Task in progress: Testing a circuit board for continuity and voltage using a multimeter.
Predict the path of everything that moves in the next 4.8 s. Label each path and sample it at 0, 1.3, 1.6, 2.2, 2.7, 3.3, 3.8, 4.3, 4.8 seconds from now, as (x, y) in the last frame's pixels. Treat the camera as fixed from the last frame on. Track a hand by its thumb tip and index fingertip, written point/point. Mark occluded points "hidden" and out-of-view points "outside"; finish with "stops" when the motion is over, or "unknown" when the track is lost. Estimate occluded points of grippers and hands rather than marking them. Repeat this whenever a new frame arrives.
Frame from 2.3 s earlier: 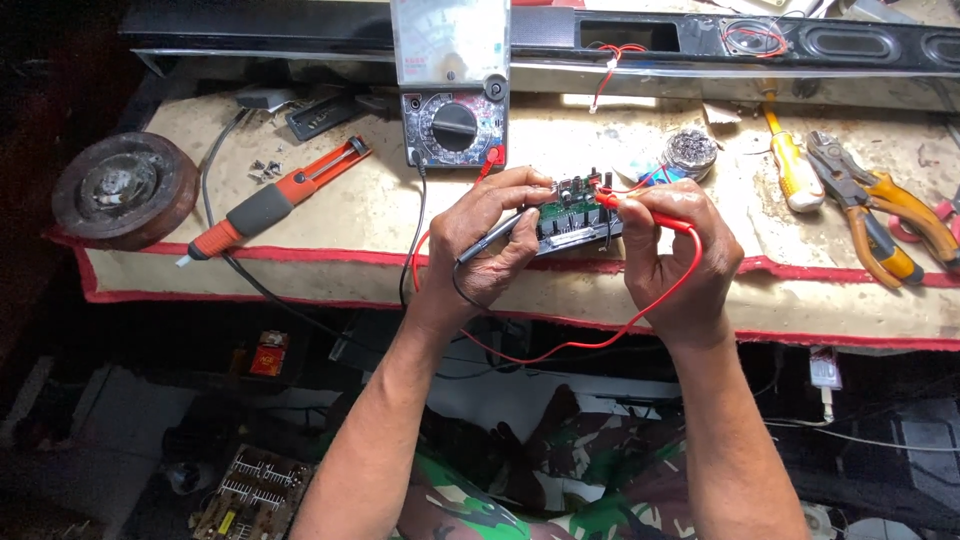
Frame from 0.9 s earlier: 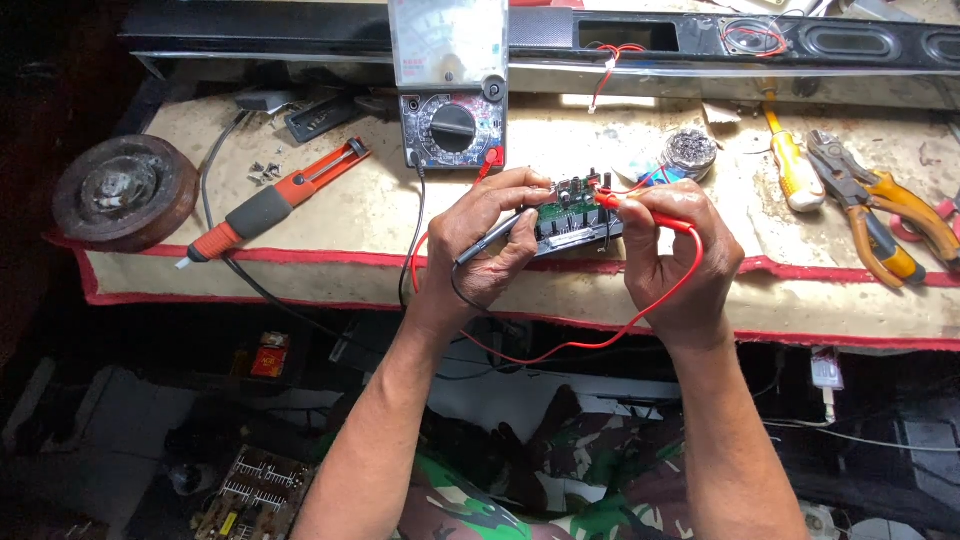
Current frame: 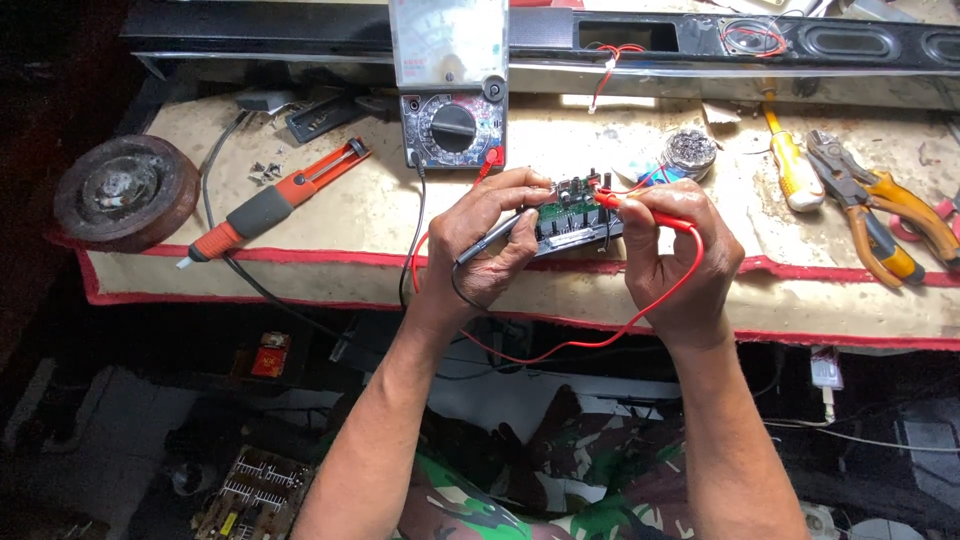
red multimeter probe: (642, 213) (745, 202) (747, 197) (736, 213) (727, 213) (713, 215) (687, 209) (652, 206) (642, 212)
right hand: (627, 205)/(635, 201) (761, 190)/(750, 198) (762, 188)/(756, 195) (759, 199)/(743, 211) (750, 200)/(733, 210) (732, 201)/(723, 210) (694, 190)/(679, 203) (641, 195)/(644, 197) (633, 203)/(639, 202)

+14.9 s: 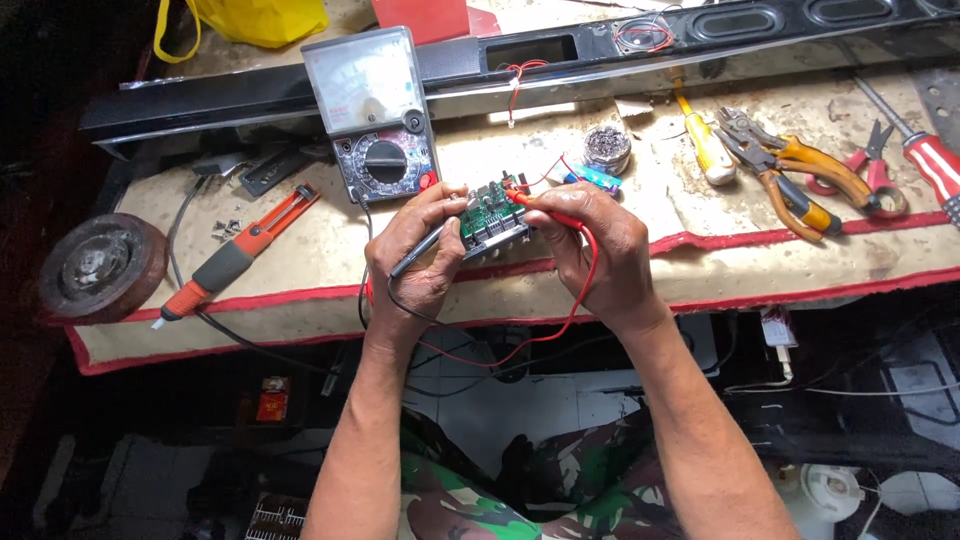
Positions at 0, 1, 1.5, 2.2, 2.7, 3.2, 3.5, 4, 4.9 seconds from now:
right hand: (526, 218)/(525, 205) (533, 212)/(532, 204) (532, 213)/(528, 204) (535, 211)/(539, 205) (528, 215)/(529, 210) (528, 219)/(529, 214) (531, 217)/(532, 213) (543, 214)/(544, 211) (533, 220)/(537, 214)

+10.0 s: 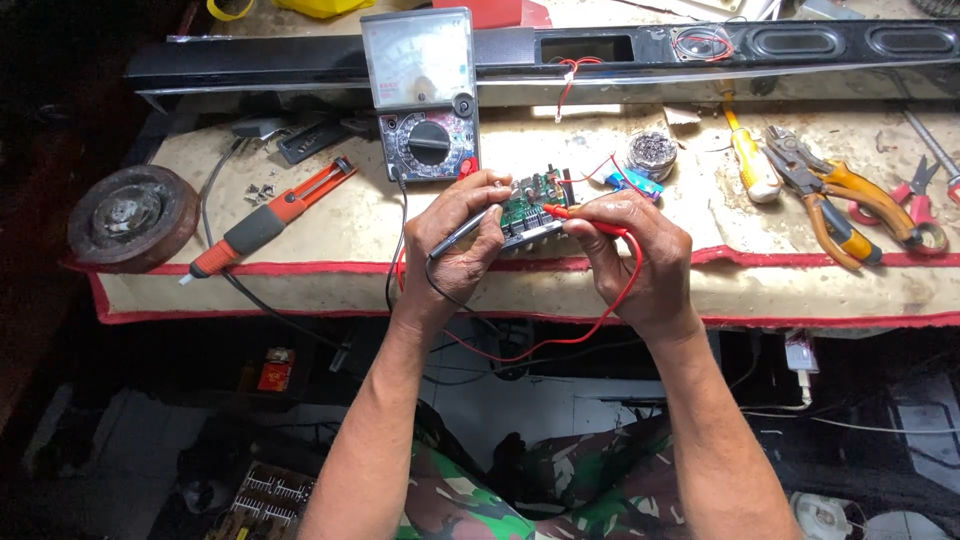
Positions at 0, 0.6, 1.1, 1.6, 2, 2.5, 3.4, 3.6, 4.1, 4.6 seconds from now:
red multimeter probe: (585, 220) (584, 221) (582, 221) (606, 199) (578, 208) (432, 240) (599, 256) (569, 265) (559, 257) (558, 255)
right hand: (568, 222)/(569, 217) (569, 223)/(570, 218) (569, 223)/(570, 218) (587, 216)/(579, 203) (557, 223)/(551, 209) (446, 279)/(412, 260) (593, 259)/(589, 238) (555, 267)/(557, 247) (548, 260)/(550, 240) (543, 256)/(542, 239)

